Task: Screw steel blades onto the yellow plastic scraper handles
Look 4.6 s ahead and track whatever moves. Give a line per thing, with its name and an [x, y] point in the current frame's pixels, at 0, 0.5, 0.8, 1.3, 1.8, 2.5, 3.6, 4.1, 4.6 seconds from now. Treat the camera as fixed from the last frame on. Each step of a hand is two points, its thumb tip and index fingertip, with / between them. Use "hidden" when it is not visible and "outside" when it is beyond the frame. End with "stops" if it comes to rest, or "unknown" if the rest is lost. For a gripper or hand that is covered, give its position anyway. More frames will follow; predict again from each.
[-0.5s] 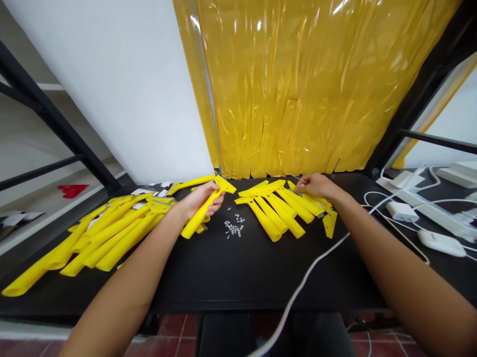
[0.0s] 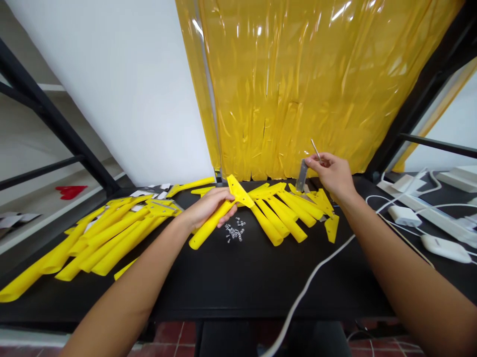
small screwdriver: [319, 157] [269, 182] [284, 173] [260, 196] [260, 201] [261, 202] [311, 181] [318, 184] hidden
yellow plastic scraper handle: [218, 215] [224, 230] [221, 229] [218, 224] [217, 227] [216, 227] [202, 221] [203, 222] [210, 225]
steel scraper blade: [302, 176] [262, 208] [256, 188] [244, 196] [247, 202] [246, 201] [232, 194] [232, 195] [241, 200]
left hand: [235, 198]/[233, 200] [248, 214]/[250, 212] [246, 212]/[247, 209] [247, 196]/[241, 215] [251, 200]/[243, 216] [252, 208]/[241, 219] [234, 196]/[225, 208] [237, 199]/[227, 210] [245, 203]/[238, 214]
right hand: [305, 160]/[307, 163] [258, 192]/[259, 189] [267, 181]/[270, 179] [256, 205]/[259, 209] [253, 210]/[255, 213] [250, 210]/[251, 215] [304, 186]/[311, 189] [318, 195]/[323, 196] unknown

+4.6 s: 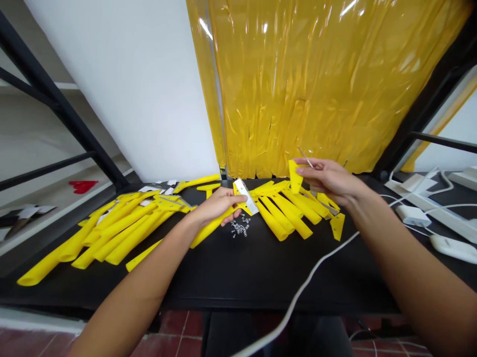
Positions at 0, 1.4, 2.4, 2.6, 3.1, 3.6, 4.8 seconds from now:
small screwdriver: hidden [264, 198] [255, 202] [248, 218] [253, 208] [265, 197] [264, 196]
yellow plastic scraper handle: [218, 220] [222, 223] [210, 216] [208, 217] [211, 218] [226, 234] [223, 227]
steel scraper blade: [247, 196] [254, 198] [236, 185] [234, 186] [239, 189] [258, 194] [259, 203]
yellow plastic clamp plate: hidden [250, 199] [232, 189] [230, 190] [235, 192] [255, 204] [253, 204]
left hand: [251, 200]/[244, 210] [248, 200]/[248, 209] [239, 192]/[234, 204] [236, 190]/[230, 203] [240, 196]/[236, 205] [262, 212]/[256, 218] [257, 209]/[252, 204]

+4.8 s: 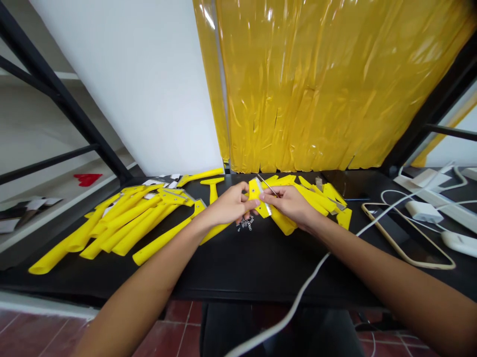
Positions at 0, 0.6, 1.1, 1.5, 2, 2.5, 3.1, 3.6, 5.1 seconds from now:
small screwdriver: [270, 188] [277, 185] [248, 219] [247, 216] [270, 182] [275, 181] [274, 182] [269, 174] [263, 185]
yellow plastic scraper handle: [227, 220] [244, 205] [225, 185] [224, 192] [225, 209] [230, 214] [231, 218] [230, 212] [231, 186]
steel scraper blade: [265, 196] [268, 193] [237, 171] [239, 169] [244, 172] [248, 174] [250, 176] [244, 172] [238, 166]
yellow plastic clamp plate: [258, 197] [261, 196] [234, 175] [237, 175] [242, 179] [247, 181] [247, 183] [242, 178] [237, 172]
left hand: [262, 202]/[256, 197] [250, 198]/[258, 185] [235, 180]/[233, 183] [241, 182]/[233, 193] [250, 183]/[252, 191] [257, 186]/[260, 197] [262, 190]/[262, 201] [252, 184]/[254, 192] [243, 178]/[239, 192]
right hand: [258, 197]/[261, 203] [263, 184]/[266, 197] [250, 218]/[250, 221] [250, 218]/[251, 219] [260, 193]/[258, 193] [265, 187]/[260, 187] [263, 189]/[262, 187] [274, 183]/[264, 176] [269, 184]/[267, 184]

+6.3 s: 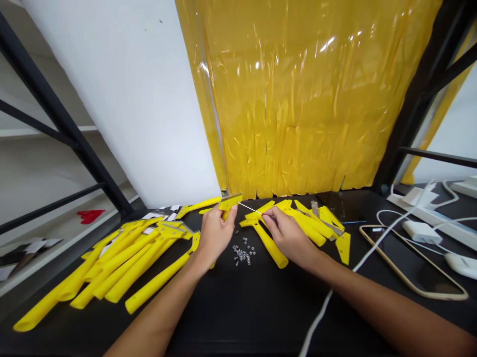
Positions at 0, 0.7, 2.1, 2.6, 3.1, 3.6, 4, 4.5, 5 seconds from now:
small screwdriver: [259, 213] [265, 211] [263, 212] [263, 213] [263, 215] [261, 216] [252, 246] [253, 250] [249, 250]
yellow plastic scraper handle: [224, 217] [225, 222] [224, 228] [224, 230] [224, 231] [223, 221] [213, 230] [215, 235] [212, 230]
left hand: [237, 207]/[232, 224] [238, 208]/[236, 223] [240, 209]/[243, 214] [241, 209]/[243, 215] [242, 209]/[244, 216] [239, 208]/[240, 213] [234, 205]/[231, 209] [237, 208]/[236, 213] [232, 208]/[228, 207]
right hand: [264, 216]/[264, 221] [266, 212]/[268, 215] [266, 216]/[269, 220] [266, 217]/[269, 220] [266, 214]/[267, 226] [264, 216]/[267, 228] [255, 250]/[255, 250] [256, 252]/[254, 254] [250, 245]/[249, 247]

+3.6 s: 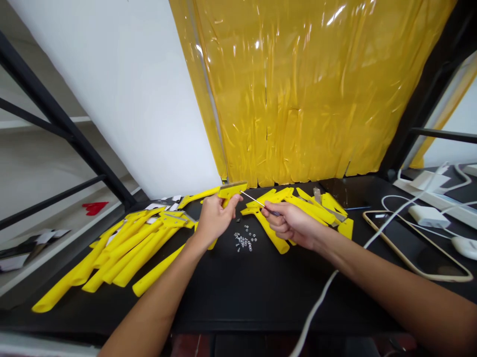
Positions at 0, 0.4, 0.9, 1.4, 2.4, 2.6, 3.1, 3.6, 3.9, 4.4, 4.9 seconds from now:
small screwdriver: [261, 204] [253, 234] [253, 238] [250, 238] [288, 178] [289, 191] [290, 195] [270, 221] [271, 215] [271, 200] [282, 190]
yellow plastic scraper handle: [223, 210] [213, 220] [214, 224] [212, 219] [231, 208] [235, 213] [236, 210] [238, 215] [238, 216] [240, 217] [245, 218]
steel scraper blade: [234, 184] [226, 183] [232, 187] [229, 187] [255, 195] [264, 214] [256, 197] [259, 197] [259, 197] [262, 202] [275, 216]
yellow plastic clamp plate: [233, 190] [225, 189] [230, 193] [227, 192] [249, 201] [258, 212] [252, 202] [255, 204] [255, 204] [257, 208] [268, 217]
left hand: [239, 197]/[240, 202] [233, 194]/[231, 198] [236, 197]/[236, 202] [231, 197]/[227, 196] [242, 206]/[246, 200] [247, 215]/[255, 211] [251, 208]/[250, 205] [260, 215]/[254, 215] [259, 213]/[254, 217] [256, 217]/[258, 207] [251, 221]/[263, 201]
right hand: [264, 204]/[267, 216] [255, 238]/[256, 237] [256, 240]/[254, 242] [251, 233]/[249, 235] [263, 191]/[260, 189] [261, 203]/[258, 199] [262, 200]/[262, 197] [259, 209]/[254, 210] [257, 207]/[257, 210] [254, 212]/[263, 213] [260, 200]/[265, 207]

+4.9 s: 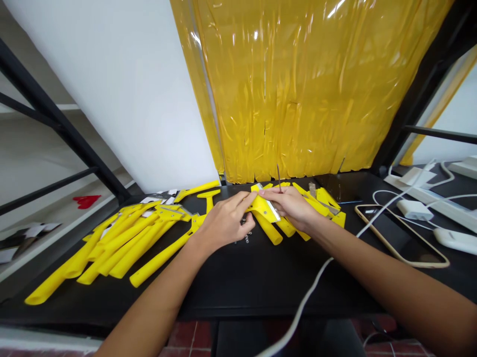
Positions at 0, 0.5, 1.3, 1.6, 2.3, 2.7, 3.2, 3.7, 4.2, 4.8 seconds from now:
small screwdriver: [279, 183] [249, 239] [243, 235] [243, 235] [245, 214] [263, 195] [267, 193] [268, 191] [270, 189] [267, 200]
yellow plastic scraper handle: [242, 210] [212, 206] [215, 215] [216, 213] [219, 217] [229, 226] stops
steel scraper blade: [272, 208] [223, 173] [228, 177] [229, 176] [233, 180] [245, 182] [248, 185] stops
yellow plastic clamp plate: [265, 209] [220, 179] [226, 182] [226, 182] [231, 186] [242, 189] stops
left hand: [248, 213]/[260, 194] [225, 188]/[224, 196] [233, 192]/[231, 197] [234, 191]/[232, 196] [239, 194]/[237, 198] [253, 200]/[250, 208] stops
right hand: [258, 193]/[262, 200] [253, 235]/[253, 236] [250, 232]/[249, 235] [249, 233]/[250, 235] [250, 220]/[248, 223] [255, 198]/[253, 198] [254, 199]/[257, 192] [252, 202]/[260, 201] [254, 201]/[256, 193] [256, 202]/[254, 202]

